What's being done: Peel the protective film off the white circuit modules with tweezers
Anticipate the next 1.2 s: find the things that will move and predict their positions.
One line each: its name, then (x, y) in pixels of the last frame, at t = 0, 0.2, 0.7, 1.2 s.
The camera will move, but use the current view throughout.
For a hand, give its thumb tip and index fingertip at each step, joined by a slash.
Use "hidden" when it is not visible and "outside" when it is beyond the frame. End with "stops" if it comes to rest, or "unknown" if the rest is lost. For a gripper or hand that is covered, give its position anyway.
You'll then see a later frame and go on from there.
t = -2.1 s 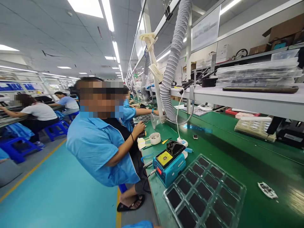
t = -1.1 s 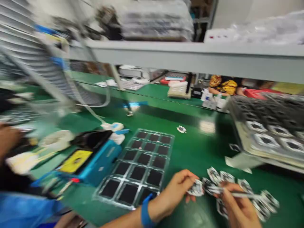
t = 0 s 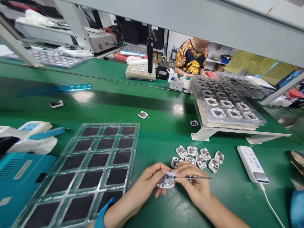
metal tweezers: (194, 177) (192, 172) (187, 170) (183, 169)
right hand: (176, 177)/(177, 179) (177, 174)/(177, 175) (177, 173)/(177, 173) (176, 171)/(177, 172)

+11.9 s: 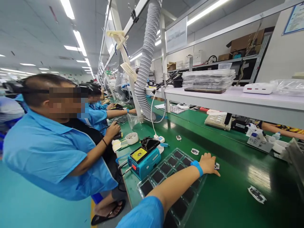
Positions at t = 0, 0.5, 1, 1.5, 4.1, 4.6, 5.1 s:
white circuit module: (216, 166) (219, 168) (209, 211) (207, 223) (212, 226) stops
white circuit module: (257, 194) (257, 194) (257, 194) (248, 183) (233, 221) stops
left hand: (219, 171)/(216, 161) (224, 172)/(222, 167) (209, 223)/(220, 217) outside outside/(218, 222) outside/(220, 222) outside/(220, 221)

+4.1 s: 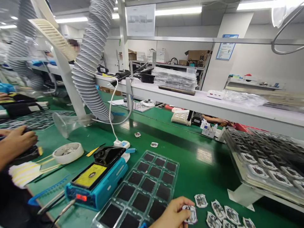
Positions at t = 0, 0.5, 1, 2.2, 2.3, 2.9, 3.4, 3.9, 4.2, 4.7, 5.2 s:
metal tweezers: hidden outside outside (189, 227) outside (231, 216) (222, 222) (228, 224) (222, 218) (228, 223) (227, 219)
white circuit module: (190, 214) (192, 213) (192, 213) (196, 207) (197, 205) (203, 215) (205, 224) (203, 222) stops
left hand: (194, 214)/(194, 207) (197, 214)/(197, 206) (198, 215)/(197, 206) (201, 210)/(198, 200) (205, 209)/(200, 198) (210, 220)/(207, 210) outside/(211, 220) (205, 215)/(208, 215) (205, 216)/(207, 215) (209, 215)/(208, 218) (209, 225)/(208, 217)

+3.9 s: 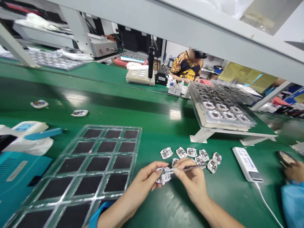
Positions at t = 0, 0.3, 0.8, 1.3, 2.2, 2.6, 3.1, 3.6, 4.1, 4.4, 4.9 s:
left hand: (166, 170)/(169, 167) (166, 171)/(169, 167) (169, 169)/(170, 168) (170, 175)/(170, 167) (169, 178)/(170, 168) (169, 173)/(169, 165) (166, 167)/(167, 167) (165, 166)/(169, 167) (166, 170)/(170, 168) (167, 171)/(171, 168) (168, 177)/(172, 169)

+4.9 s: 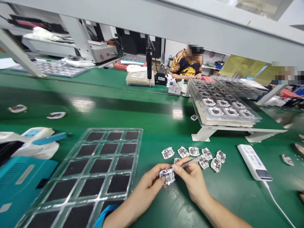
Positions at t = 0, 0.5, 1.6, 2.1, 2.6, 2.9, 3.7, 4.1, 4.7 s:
metal tweezers: (185, 164) (184, 166) (185, 168) (184, 169) (186, 167) (191, 181) (188, 171) stops
left hand: (169, 178)/(173, 170) (167, 178)/(173, 168) (167, 178)/(172, 172) (167, 172)/(170, 170) (168, 167)/(168, 175) (167, 168)/(165, 174) (169, 170)/(168, 178) (169, 169)/(167, 177) (169, 169)/(168, 175)
right hand: (173, 166)/(176, 168) (174, 167)/(177, 168) (173, 169)/(176, 172) (174, 170)/(176, 170) (174, 169)/(177, 169) (173, 180)/(175, 181) (175, 172)/(177, 174) (172, 176)/(173, 177) (174, 172)/(174, 174)

